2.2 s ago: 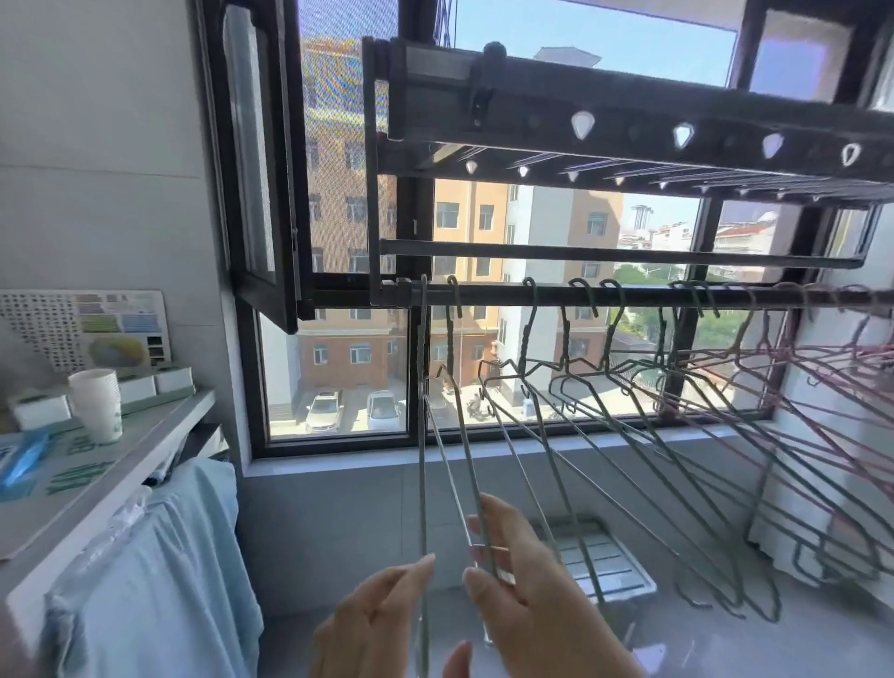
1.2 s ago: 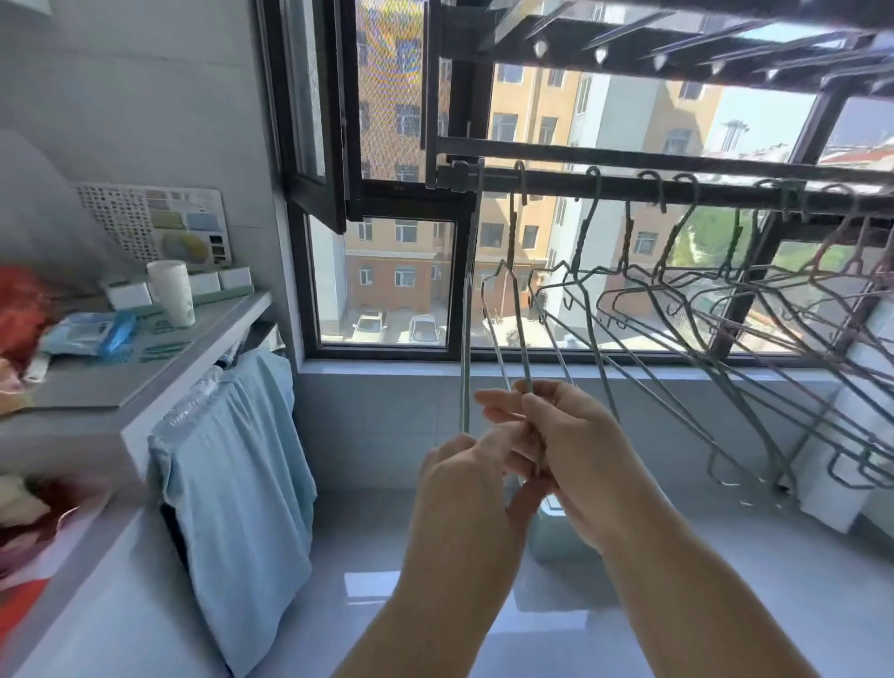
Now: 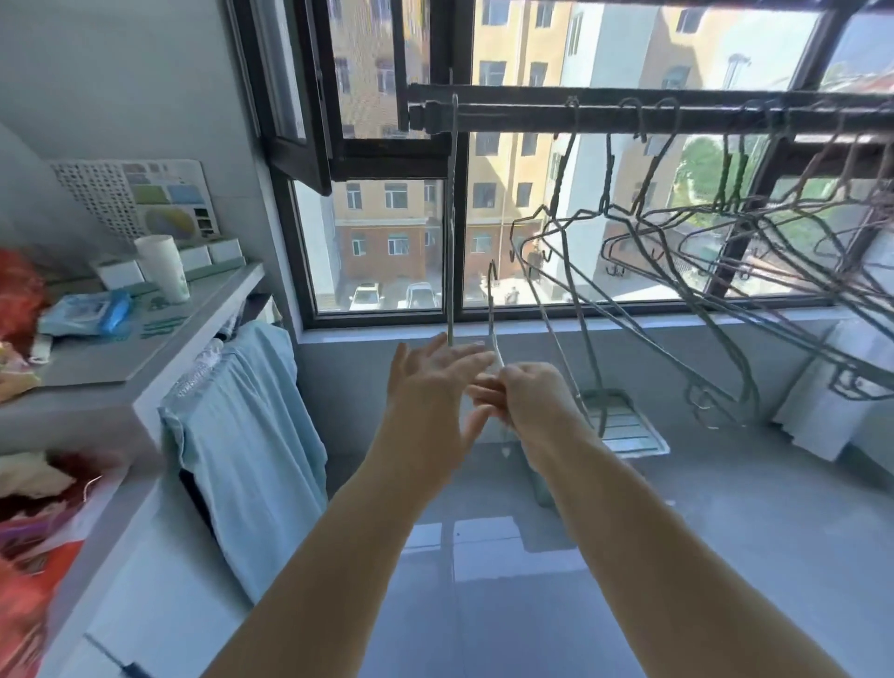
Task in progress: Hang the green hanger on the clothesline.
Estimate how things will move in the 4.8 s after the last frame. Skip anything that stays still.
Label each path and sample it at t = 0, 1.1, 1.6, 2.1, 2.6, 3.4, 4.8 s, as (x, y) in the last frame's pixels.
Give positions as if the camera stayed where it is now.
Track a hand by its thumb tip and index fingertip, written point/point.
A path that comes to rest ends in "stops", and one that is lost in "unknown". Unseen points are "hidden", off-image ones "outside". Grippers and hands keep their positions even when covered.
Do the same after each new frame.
green wire hanger: (496, 361) (503, 513) (533, 499) (532, 507) (452, 472) (523, 344) (515, 275)
left hand: (494, 405)/(494, 345) (494, 443)/(465, 413) (472, 484)/(456, 461) (426, 532)/(444, 550) (393, 560)/(429, 546) (560, 389)/(587, 377) (564, 340)/(528, 287)
right hand: (498, 375)/(476, 380) (661, 519)/(659, 529) (697, 511)/(688, 519) (694, 498)/(687, 494) (507, 594)/(489, 563) (568, 478)/(552, 489) (606, 339)/(609, 294)

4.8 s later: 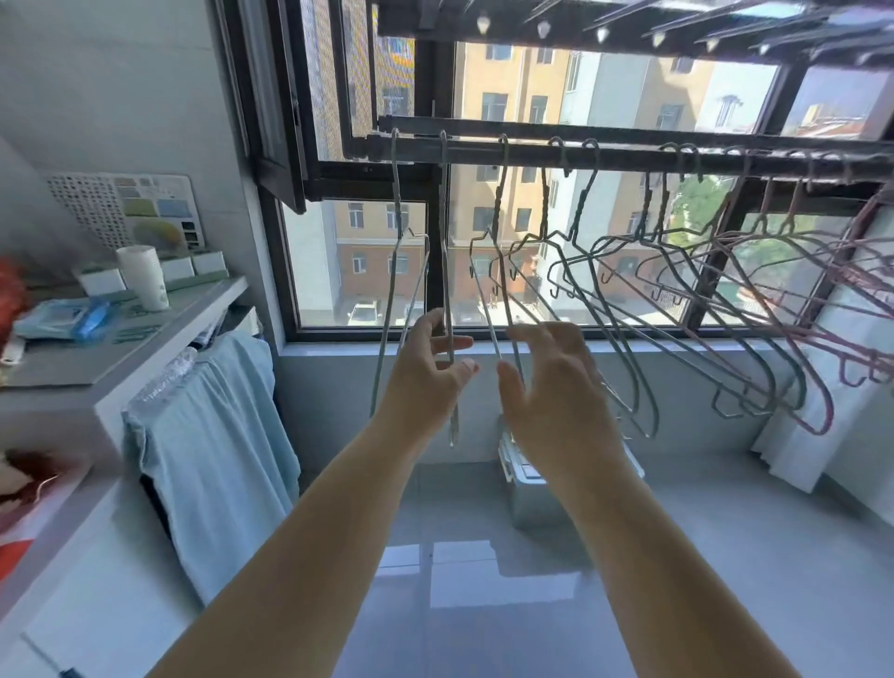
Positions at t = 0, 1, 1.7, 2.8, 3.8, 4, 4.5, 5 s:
green wire hanger: (496, 287) (465, 292) (493, 290) stops
green wire hanger: (566, 294) (566, 294) (566, 294) (506, 325) (546, 540) (520, 522) (510, 523) (568, 458)
left hand: (473, 354)/(446, 304) (484, 406)/(468, 338) (512, 423)/(530, 364) (492, 421)/(500, 370) (459, 537)/(475, 554) (452, 552)/(470, 562) (518, 536)/(531, 516) (604, 488)/(585, 454)
right hand: (499, 352)/(509, 312) (475, 353)/(471, 324) (644, 345)/(651, 296) (537, 330)/(526, 343) (720, 557)/(716, 553) (674, 568)/(674, 526) (518, 668)/(499, 638) (627, 563)/(587, 582)

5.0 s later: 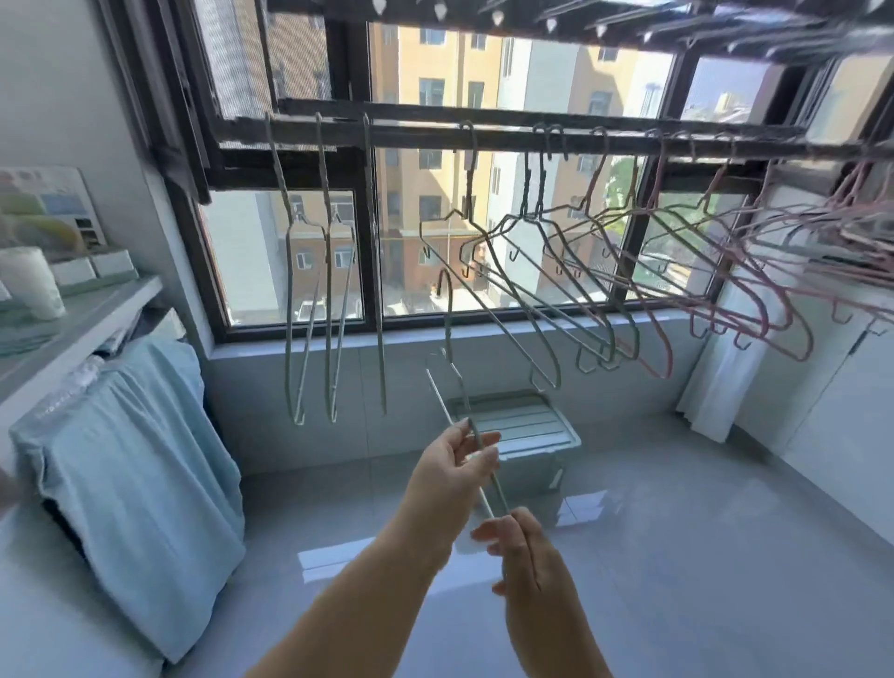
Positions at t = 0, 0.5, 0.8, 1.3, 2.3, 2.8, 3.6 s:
green wire hanger: (468, 426) (447, 271) (436, 260) (434, 255) (433, 272) stops
left hand: (493, 449)/(481, 421) (499, 329)/(491, 291) (481, 296)/(490, 273) (474, 291)/(494, 269) (562, 410)/(526, 354) (549, 390)/(545, 368) (530, 390)/(520, 345)
right hand: (503, 511)/(474, 535) (500, 329)/(469, 358) (493, 297)/(455, 317) (477, 288)/(445, 300) (522, 351)/(523, 333) (536, 343)/(515, 331) (510, 347)/(506, 314)

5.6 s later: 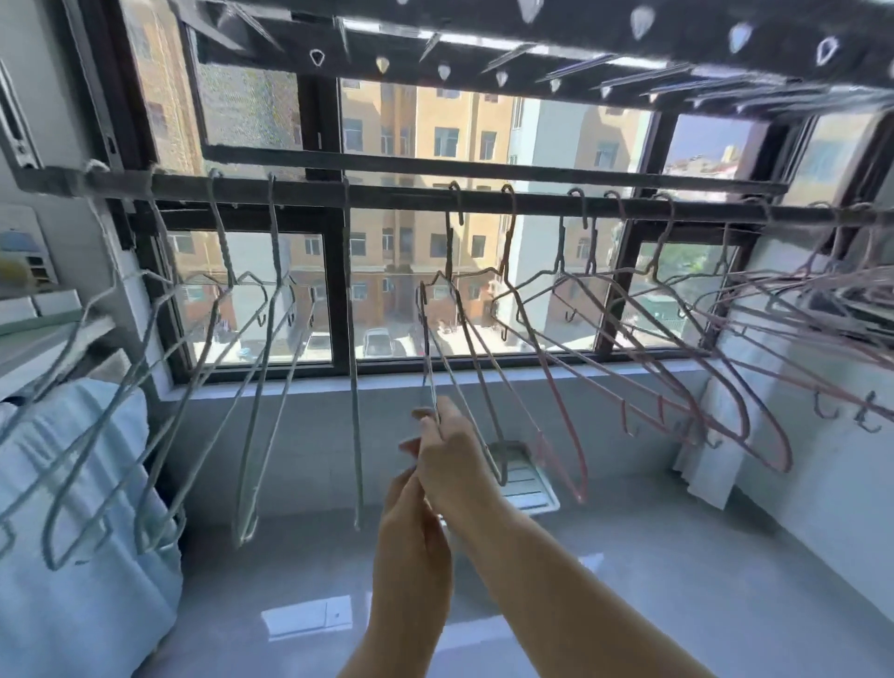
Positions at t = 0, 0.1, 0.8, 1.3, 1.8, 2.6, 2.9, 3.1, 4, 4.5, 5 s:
green wire hanger: (436, 384) (439, 437) (439, 577) (440, 592) (405, 551) (433, 409) (436, 341) (424, 336) stops
green wire hanger: (464, 335) (464, 335) (464, 335) (464, 335) (464, 335) (464, 335) (464, 335) (464, 335) (459, 333) (461, 315) (452, 367)
left hand: (424, 494)/(438, 458) (422, 519)/(451, 498) (353, 583)/(339, 539) (309, 656)/(320, 664) (369, 674)/(388, 624) (449, 503)/(460, 461) (451, 425)/(465, 391) (437, 398)/(457, 377) (530, 463)/(512, 403) (515, 483)/(481, 421) (498, 516)/(468, 452)
right hand: (426, 416)/(410, 407) (444, 460)/(426, 454) (588, 602)/(559, 568) (606, 573)/(614, 543) outside/(390, 675) (493, 638)/(453, 542) (471, 528)/(445, 459) (456, 478)/(433, 435) (507, 389)/(488, 372) (504, 351)/(491, 334) (495, 389)/(487, 381)

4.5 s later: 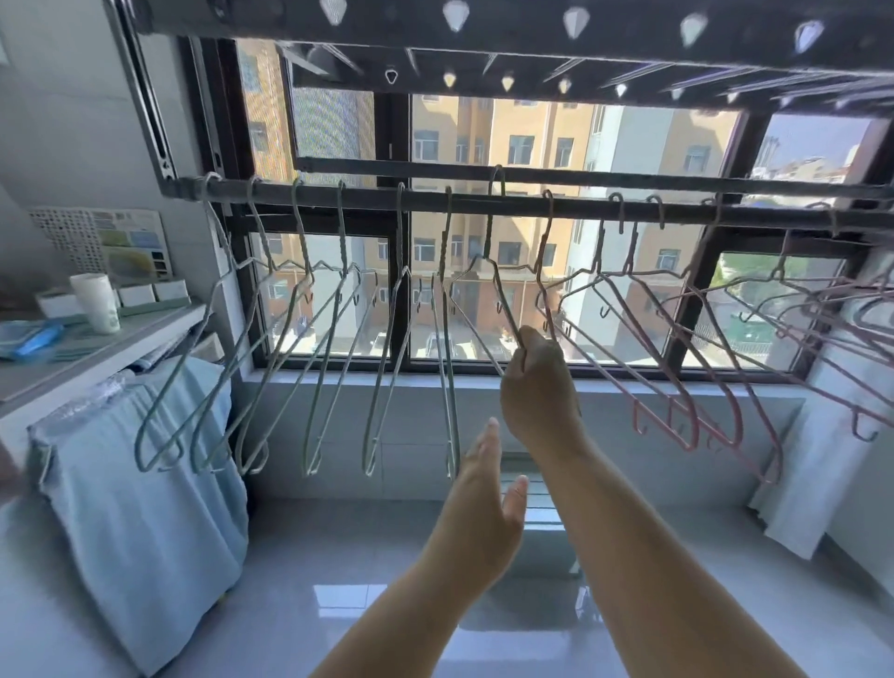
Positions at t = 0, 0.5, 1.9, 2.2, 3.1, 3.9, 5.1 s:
green wire hanger: (496, 315) (485, 364) (466, 573) (473, 549) (500, 326) (496, 341) (486, 334)
pink wire hanger: (545, 315) (545, 315) (545, 315) (545, 315) (545, 315) (545, 315) (524, 336)
left hand: (527, 473)/(501, 412) (510, 503)/(488, 442) (422, 634)/(462, 612) (459, 587)/(492, 554) (555, 396)/(530, 340) (529, 418)/(501, 363) (562, 494)/(546, 427)
right hand: (526, 347)/(517, 331) (517, 384)/(513, 376) (490, 662)/(491, 591) outside (538, 430)/(538, 409) (519, 480)/(525, 403) (545, 410)/(534, 401)

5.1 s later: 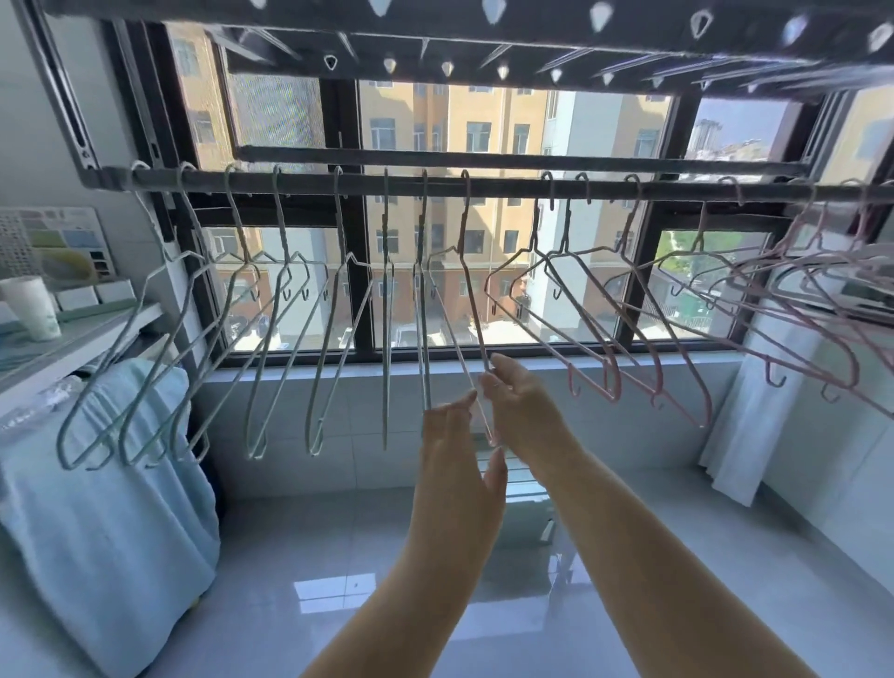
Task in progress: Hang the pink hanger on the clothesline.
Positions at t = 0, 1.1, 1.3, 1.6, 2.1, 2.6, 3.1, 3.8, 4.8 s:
pink wire hanger: (552, 308) (558, 274) (552, 264) (533, 351) (512, 447) (518, 519) (510, 486) (558, 410) (548, 304)
left hand: (499, 444)/(482, 385) (567, 368)/(573, 346) (563, 371)/(552, 325) (518, 442)/(500, 392) (464, 458)/(436, 415) (449, 500)/(452, 515) (479, 508)/(496, 510) (559, 448)/(555, 411) (572, 458)/(602, 417)
right hand: (483, 372)/(476, 367) (554, 302)/(540, 297) (543, 275)/(533, 277) (551, 389)/(532, 389) (605, 479)/(596, 490) (660, 530)/(666, 543) (601, 583)/(582, 540) (584, 532)/(555, 499) (559, 372)/(538, 358)

